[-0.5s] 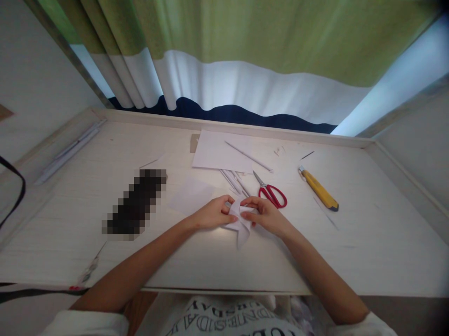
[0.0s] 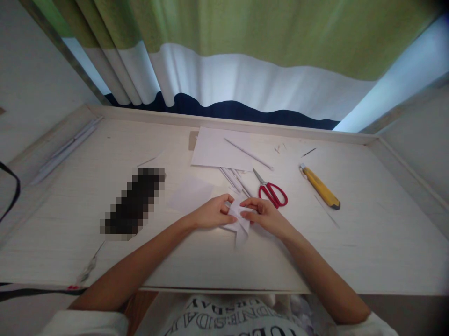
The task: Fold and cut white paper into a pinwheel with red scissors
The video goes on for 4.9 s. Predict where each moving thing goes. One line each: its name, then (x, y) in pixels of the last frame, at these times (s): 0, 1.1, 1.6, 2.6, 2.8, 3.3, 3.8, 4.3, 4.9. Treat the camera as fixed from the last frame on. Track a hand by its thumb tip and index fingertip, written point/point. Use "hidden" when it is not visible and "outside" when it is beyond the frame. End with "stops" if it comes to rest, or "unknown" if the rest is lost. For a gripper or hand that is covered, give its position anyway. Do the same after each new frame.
white paper pinwheel: (239, 220) (239, 222) (239, 220) (242, 205) stops
left hand: (239, 221)/(237, 210) (238, 224)/(236, 210) (238, 222)/(236, 209) (241, 199)/(237, 198) (248, 210)/(245, 204) (245, 211)/(244, 203) (243, 205)/(245, 203) (244, 209)/(244, 202) (243, 210)/(244, 202)
right hand: (242, 215)/(240, 208) (243, 221)/(240, 210) (243, 222)/(240, 212) (248, 205)/(250, 197) (247, 205)/(251, 198) (245, 211)/(250, 198) (246, 210)/(252, 198) stops

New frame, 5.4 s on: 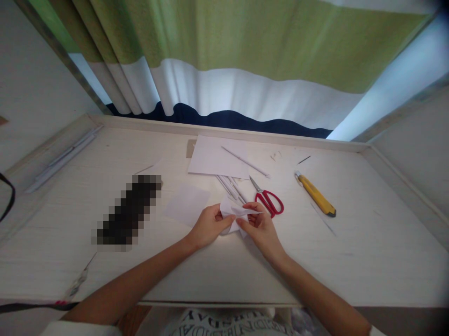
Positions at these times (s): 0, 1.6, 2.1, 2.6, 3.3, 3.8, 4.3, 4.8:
red-handled scissors: (265, 198) hidden (272, 247) (271, 247) (267, 248) (264, 250) (286, 242) (300, 198)
left hand: (237, 217)/(240, 211) (238, 221)/(240, 217) (238, 221)/(241, 217) (237, 227)/(241, 221) (238, 228)/(242, 222) (238, 228)/(240, 224) stops

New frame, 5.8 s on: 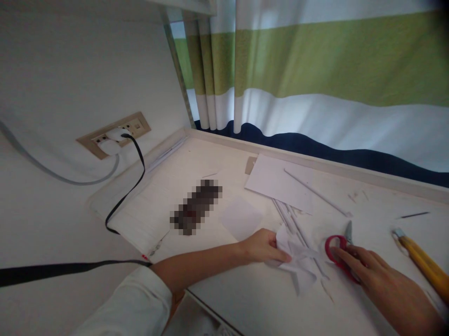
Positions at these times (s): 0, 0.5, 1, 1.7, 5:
white paper pinwheel: (296, 259) (296, 260) (293, 257) (299, 261) (283, 247)
left hand: (295, 265)/(295, 257) (295, 267)/(295, 256) (295, 265)/(292, 247) (303, 271)/(297, 247) (380, 132)/(358, 146)
right hand: (369, 274)/(337, 253) (364, 273)/(333, 251) (346, 264)/(352, 239) (314, 275)/(320, 249) unknown

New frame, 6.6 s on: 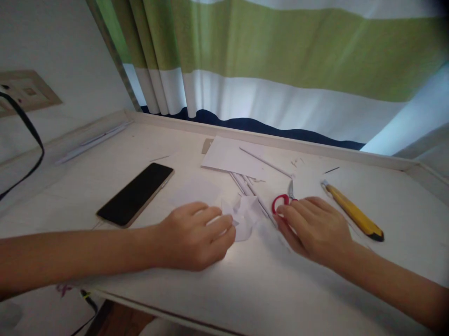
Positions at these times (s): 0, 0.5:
left hand: (228, 235)/(232, 226) (230, 260)/(241, 244)
right hand: (277, 216)/(281, 217) (270, 246)/(262, 236)

